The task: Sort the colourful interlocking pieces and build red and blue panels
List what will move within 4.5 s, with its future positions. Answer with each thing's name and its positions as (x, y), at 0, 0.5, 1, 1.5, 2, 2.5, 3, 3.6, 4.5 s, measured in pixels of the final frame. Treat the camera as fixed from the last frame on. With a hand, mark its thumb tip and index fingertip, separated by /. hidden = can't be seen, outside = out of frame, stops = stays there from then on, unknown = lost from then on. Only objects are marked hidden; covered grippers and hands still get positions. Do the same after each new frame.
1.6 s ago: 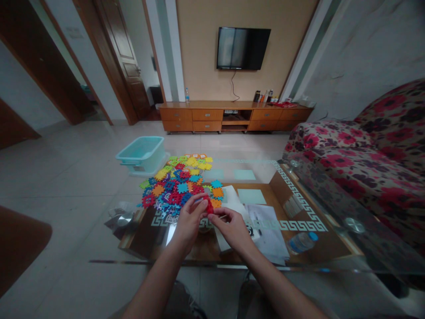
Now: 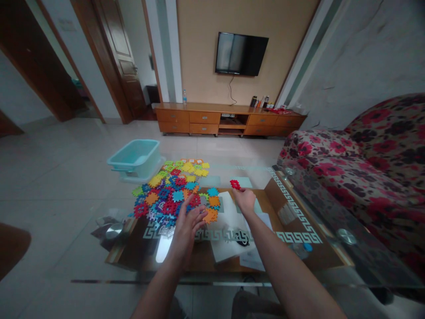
left hand: (197, 207)/(191, 196) (194, 204)/(190, 195) (196, 206)/(191, 196) (196, 206)/(192, 196) (197, 205)/(194, 198) (197, 206)/(198, 200) (197, 207)/(198, 201) (199, 208)/(198, 200) (203, 211)/(205, 206)

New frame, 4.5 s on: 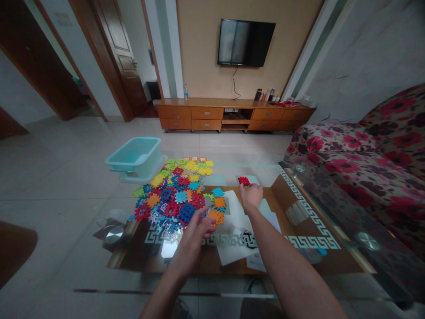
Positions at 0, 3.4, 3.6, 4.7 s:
left hand: (208, 217)/(210, 210) (169, 230)/(167, 221) (177, 227)/(173, 218) (174, 216)/(175, 209)

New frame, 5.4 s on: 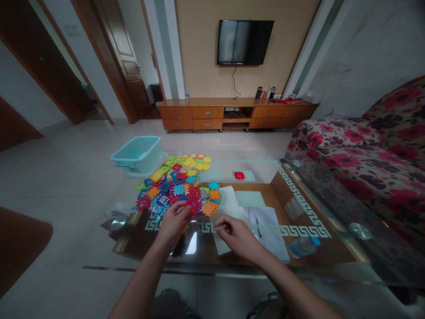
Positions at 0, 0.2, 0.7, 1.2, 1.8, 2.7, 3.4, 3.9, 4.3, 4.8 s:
red interlocking piece with open centre: (193, 207) (201, 212) (207, 219) (212, 220) stops
left hand: (193, 205)/(187, 205) (203, 212)/(195, 211) (208, 220)/(203, 218) (211, 228)/(210, 227) (173, 209)/(168, 204) (175, 206)/(170, 206) (174, 205)/(169, 203) (175, 205)/(169, 204) (171, 204)/(165, 204) (167, 205)/(165, 199)
right hand: (217, 228)/(216, 230) (216, 225)/(215, 223) (212, 231)/(214, 232) (219, 218)/(219, 221) stops

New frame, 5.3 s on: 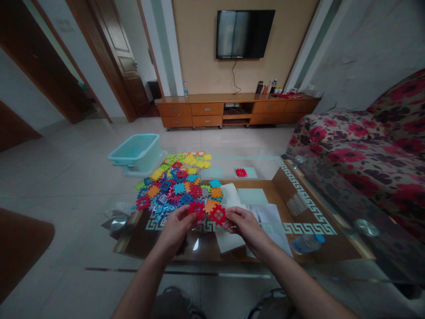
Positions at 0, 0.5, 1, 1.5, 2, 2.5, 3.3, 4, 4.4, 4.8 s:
red interlocking piece with open centre: (218, 214) (217, 217) (217, 222) (215, 224) (215, 224) (215, 225) (215, 226) stops
red interlocking piece: (197, 211) (210, 216) (213, 223) (212, 224) (213, 224) (213, 225) (213, 226) stops
left hand: (200, 212)/(194, 209) (209, 219)/(209, 219) (211, 227)/(212, 217) (213, 231)/(211, 218) (217, 233)/(214, 220) (216, 234)/(214, 221) (217, 235)/(214, 220) (214, 228)/(213, 220) stops
right hand: (224, 213)/(225, 215) (222, 212)/(222, 215) (220, 216)/(217, 215) (219, 218)/(216, 217) (218, 238)/(211, 217) (218, 238)/(210, 218) (219, 240)/(210, 219) (217, 241)/(209, 221) (217, 241)/(208, 220) (213, 245)/(210, 216)

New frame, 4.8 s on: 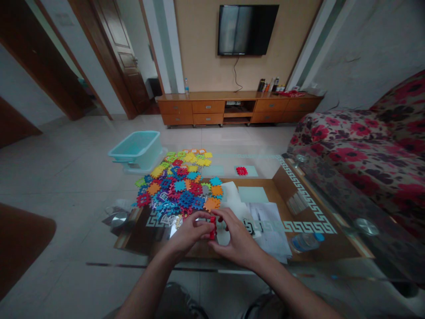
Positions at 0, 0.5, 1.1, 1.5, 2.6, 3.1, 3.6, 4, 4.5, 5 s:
red interlocking piece with open centre: (214, 227) (210, 217) (210, 216) (209, 215) (210, 214) (210, 214) (210, 212) (243, 184) (258, 174) (255, 170)
red interlocking piece: (212, 227) (208, 217) (208, 216) (207, 215) (208, 214) (208, 214) (209, 213) (243, 185) (258, 175) (255, 171)
left hand: (215, 224)/(211, 219) (208, 214)/(205, 203) (211, 216)/(208, 205) (210, 215)/(208, 205) (210, 216)/(207, 205) (210, 216)/(207, 205) (210, 215)/(206, 201) (203, 210)/(203, 200) (201, 203)/(202, 197) (210, 208)/(211, 201)
right hand: (213, 243)/(210, 213) (210, 232)/(212, 223) (209, 228)/(209, 225) (209, 228)/(210, 225) (210, 226)/(211, 223) (211, 225)/(211, 222) (213, 222)/(213, 221) (245, 191)/(248, 190) (255, 178)/(262, 180) (253, 175)/(260, 176)

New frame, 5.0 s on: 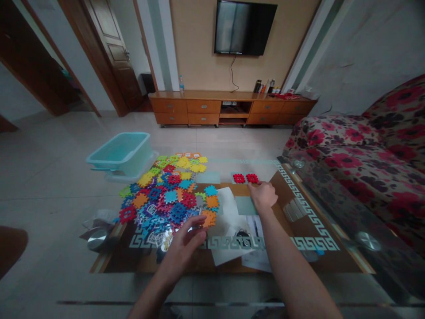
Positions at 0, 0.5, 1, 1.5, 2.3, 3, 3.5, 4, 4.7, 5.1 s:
left hand: (204, 231)/(205, 220) (201, 231)/(203, 220) (203, 232)/(204, 220) (203, 233)/(205, 220) (206, 235)/(206, 222) (207, 237)/(206, 223) (208, 237)/(207, 223) (206, 236)/(204, 223) (185, 228)/(176, 210) (185, 224)/(183, 209)
right hand: (251, 183)/(258, 185) (250, 183)/(258, 184) (250, 183)/(258, 184) (250, 183)/(258, 184) (248, 183)/(256, 183) (255, 184)/(257, 184) (258, 186)/(258, 184) (262, 186)/(261, 183) (257, 194)/(259, 186) (227, 235)/(230, 225)

